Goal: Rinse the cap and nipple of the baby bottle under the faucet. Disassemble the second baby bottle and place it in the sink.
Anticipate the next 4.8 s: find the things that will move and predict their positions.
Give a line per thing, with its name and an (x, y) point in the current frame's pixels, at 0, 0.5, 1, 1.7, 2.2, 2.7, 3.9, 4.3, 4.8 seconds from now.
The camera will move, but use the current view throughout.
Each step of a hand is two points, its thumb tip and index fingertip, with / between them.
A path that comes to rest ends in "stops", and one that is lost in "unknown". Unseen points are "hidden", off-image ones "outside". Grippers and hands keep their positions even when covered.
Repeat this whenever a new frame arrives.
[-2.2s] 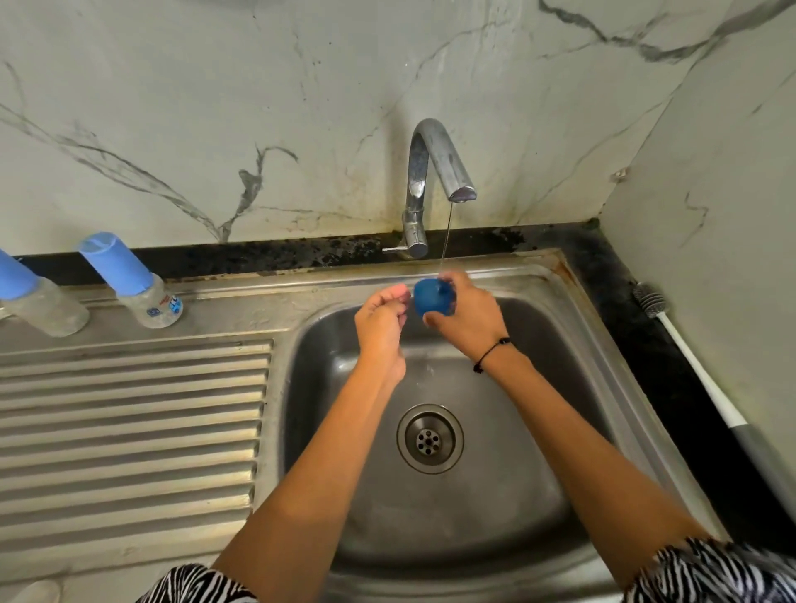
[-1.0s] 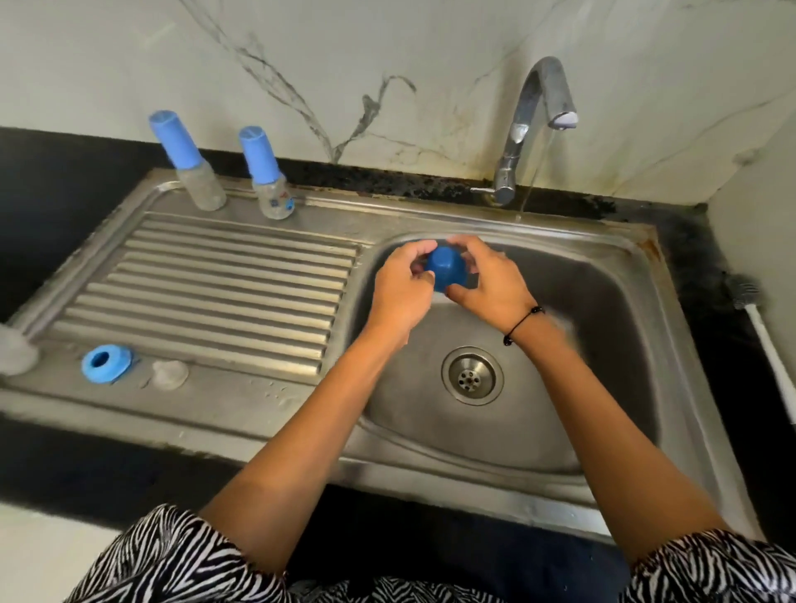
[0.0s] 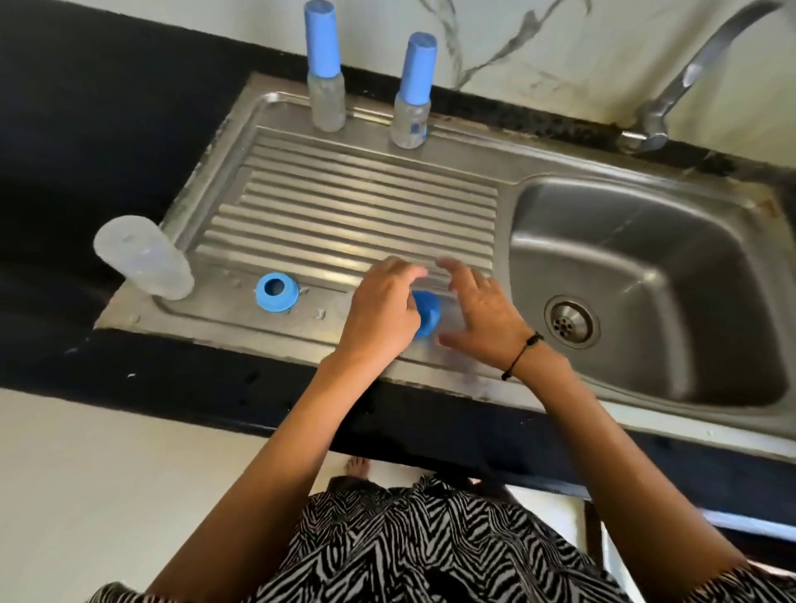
chrome faucet handle: (634, 135) (634, 135) (632, 134) (654, 144) (656, 137) stops
clear baby bottle body with blue print: (409, 124) (409, 124) (409, 124) (409, 124) (409, 124) (416, 128) (649, 320) (590, 327) (606, 319)
light blue cylindrical cap: (418, 66) (418, 66) (418, 66) (418, 66) (418, 66) (416, 65) outside (644, 331) (607, 324)
light blue screw ring: (414, 97) (414, 97) (414, 97) (414, 97) (414, 97) hidden (674, 277) (615, 293) (626, 297)
clear silicone nipple: hidden hidden hidden hidden hidden hidden (734, 260) (657, 283) (671, 285)
left hand: (400, 284)/(420, 258) (541, 246)/(558, 233) (635, 182)/(649, 177) (656, 182)/(678, 175) (505, 119)/(507, 102) (413, 102)/(408, 80) (735, 311)/(708, 285) (664, 321)/(628, 298) (657, 322)/(619, 274)
right hand: (435, 331)/(434, 261) (560, 270)/(566, 233) (672, 166)/(654, 132) (661, 155)/(671, 119) (518, 117)/(517, 104) (397, 86)/(419, 74) outside/(766, 237) (633, 330)/(655, 331) (652, 280)/(655, 298)

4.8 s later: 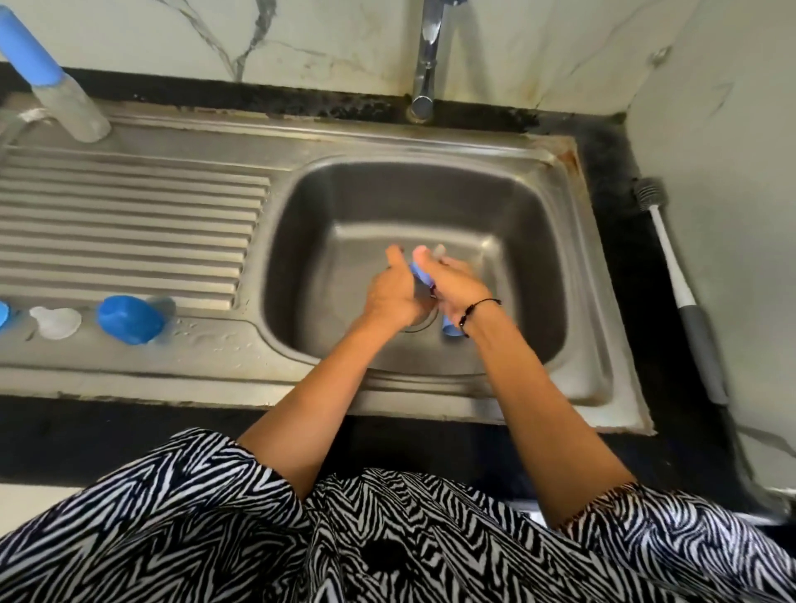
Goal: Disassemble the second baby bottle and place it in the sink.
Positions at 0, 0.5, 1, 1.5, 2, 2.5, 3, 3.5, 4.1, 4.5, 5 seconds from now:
clear baby bottle body with blue print: (414, 298) (402, 290) (404, 235) (406, 239) hidden hidden hidden hidden hidden hidden hidden
light blue screw ring: (422, 272) (422, 245) (444, 215) (446, 217) (428, 271) (388, 229) (379, 212) (384, 198) (380, 204) (392, 207) (379, 211)
clear silicone nipple: (438, 254) (435, 223) (464, 205) (466, 209) (449, 264) (404, 217) (381, 206) (383, 194) (377, 201) (394, 205) (379, 209)
left hand: (431, 295)/(396, 249) (432, 259)/(400, 236) (350, 205)/(388, 231) (385, 222)/(391, 239) (364, 318)/(342, 303) (371, 210)/(395, 228) (362, 196)/(379, 214) (361, 177)/(374, 202) (358, 182)/(370, 205) (367, 190)/(386, 211) (359, 194)/(373, 214)
right hand: (414, 251)/(418, 270) (418, 234)/(407, 229) (441, 207)/(435, 199) (442, 206)/(441, 197) (419, 255)/(425, 262) (401, 232)/(401, 200) (379, 211)/(381, 215) (387, 190)/(384, 188) (384, 195)/(381, 194) (409, 217)/(397, 207) (383, 210)/(381, 208)

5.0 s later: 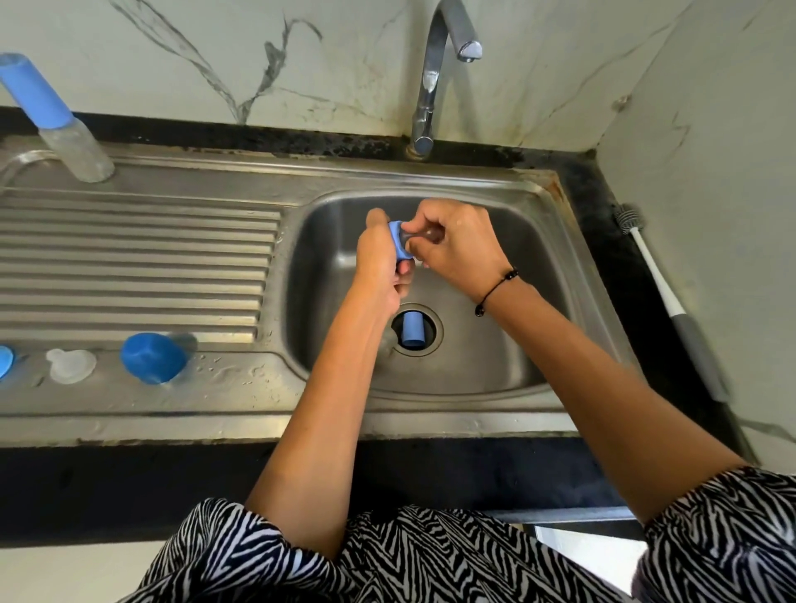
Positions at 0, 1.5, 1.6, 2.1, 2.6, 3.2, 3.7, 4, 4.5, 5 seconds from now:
light blue screw ring: (399, 240) (398, 247) (403, 253) (401, 263) (387, 250) (423, 279) (440, 339) (438, 342) (456, 385) (456, 385)
clear silicone nipple: (409, 237) (407, 244) (411, 251) (409, 261) (396, 247) (403, 316) (407, 354) (409, 373) stops
left hand: (388, 224)/(406, 242) (391, 235)/(408, 255) (393, 241)/(414, 262) (399, 255)/(415, 277) (383, 235)/(402, 257) (408, 259)/(412, 282) (399, 328)/(400, 332) (413, 355)/(408, 349) (408, 343)/(409, 348) (432, 331)/(442, 335)
right hand: (413, 238)/(411, 237) (408, 235)/(412, 237) (415, 242)/(409, 236) (413, 257)/(415, 257) (406, 244)/(398, 239) (421, 290)/(429, 275) (441, 346)/(447, 342) (438, 344)/(445, 343) (449, 365)/(467, 357) (475, 341)/(471, 347)

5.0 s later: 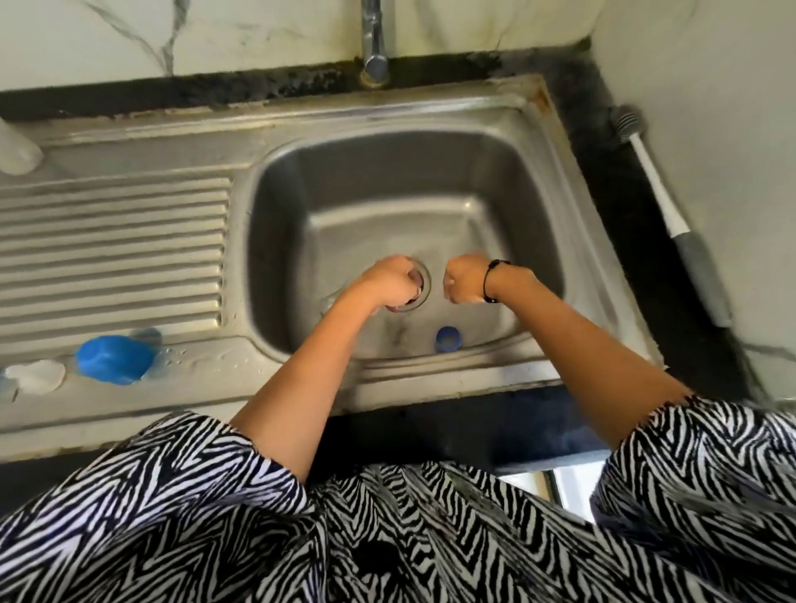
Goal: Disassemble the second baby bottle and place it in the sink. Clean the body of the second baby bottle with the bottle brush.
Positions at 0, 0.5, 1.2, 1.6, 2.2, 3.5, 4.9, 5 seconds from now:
clear baby bottle body with blue print: (332, 302) (332, 302) (332, 302) (331, 298) (330, 292) (296, 193) (273, 165) (275, 158)
white and grey bottle brush: (674, 221) (683, 189) (618, 220) (468, 228) (443, 271) (430, 224) (425, 219) (428, 210)
left hand: (409, 288)/(420, 291) (622, 187)/(632, 182) (568, 179)/(583, 174) (386, 230)/(397, 221) (351, 298)/(334, 287) (298, 172)/(275, 157) (265, 136)/(281, 153) (265, 124)/(283, 142)
right hand: (458, 292)/(455, 297) (658, 195)/(670, 193) (607, 204)/(620, 195) (452, 230)/(442, 211) (428, 262)/(433, 270) (415, 212)/(443, 238) (419, 238)/(425, 221) (433, 223)/(419, 194)

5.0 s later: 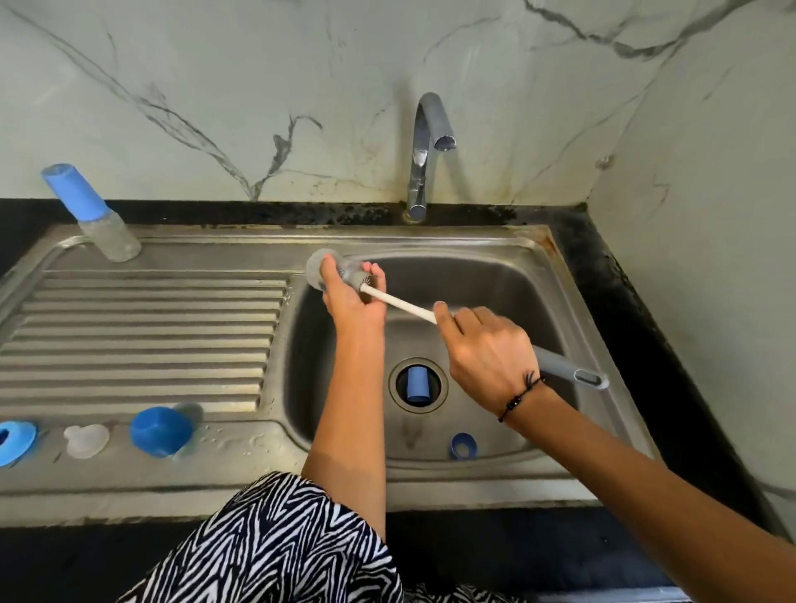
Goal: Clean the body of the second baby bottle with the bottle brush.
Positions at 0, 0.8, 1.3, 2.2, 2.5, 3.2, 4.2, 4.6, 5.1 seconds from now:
clear baby bottle body with blue print: (336, 272) (301, 279) (276, 283) (293, 292) (295, 288) (282, 295) (296, 274) (276, 268) (294, 263)
white and grey bottle brush: (458, 326) (403, 344) (405, 340) (400, 341) (411, 351) (409, 365) (409, 355) (390, 361) (401, 344)
left hand: (334, 248)/(341, 259) (297, 267)/(331, 265) (313, 261)/(317, 266) (323, 272)/(329, 278) (322, 269)/(335, 278) (301, 268)/(311, 277) (310, 261)/(309, 261) (300, 260)/(332, 255) (313, 261)/(335, 255)
right hand: (461, 337)/(451, 312) (379, 327)/(381, 329) (384, 324)/(410, 340) (364, 327)/(375, 323) (387, 335)/(404, 344) (383, 353)/(386, 347) (389, 339)/(396, 357) (369, 339)/(383, 364) (380, 329)/(390, 355)

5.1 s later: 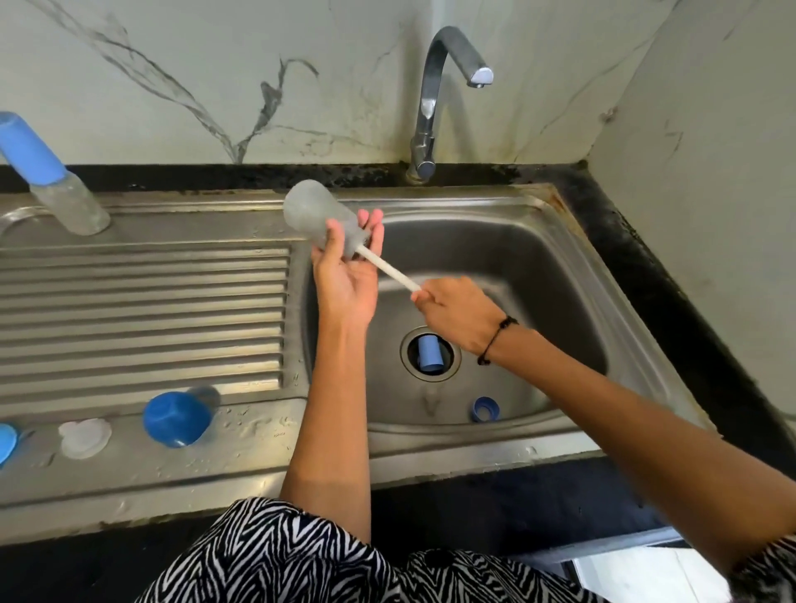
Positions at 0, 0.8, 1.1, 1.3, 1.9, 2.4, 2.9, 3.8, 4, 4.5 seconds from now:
clear baby bottle body with blue print: (323, 218) (335, 239) (348, 234) (327, 230) (328, 235) (342, 225) (365, 230) (334, 235) (362, 235) (350, 252)
white and grey bottle brush: (440, 305) (443, 316) (459, 304) (436, 317) (443, 305) (454, 294) (467, 292) (452, 299) (478, 285) (464, 309)
left hand: (335, 219)/(353, 214) (339, 224)/(352, 225) (339, 228)/(353, 227) (329, 215)/(351, 215) (330, 217)/(350, 215) (350, 213)/(354, 214) (353, 223)/(367, 224) (336, 208)/(356, 208) (358, 209)/(377, 217) (357, 225)/(366, 232)
right hand: (415, 290)/(429, 316) (415, 304)/(429, 321) (430, 291)/(437, 296) (402, 299)/(426, 323) (408, 291)/(434, 313) (417, 275)/(433, 290) (426, 272)/(442, 285) (401, 274)/(430, 300) (420, 262)/(440, 277) (414, 285)/(437, 309)

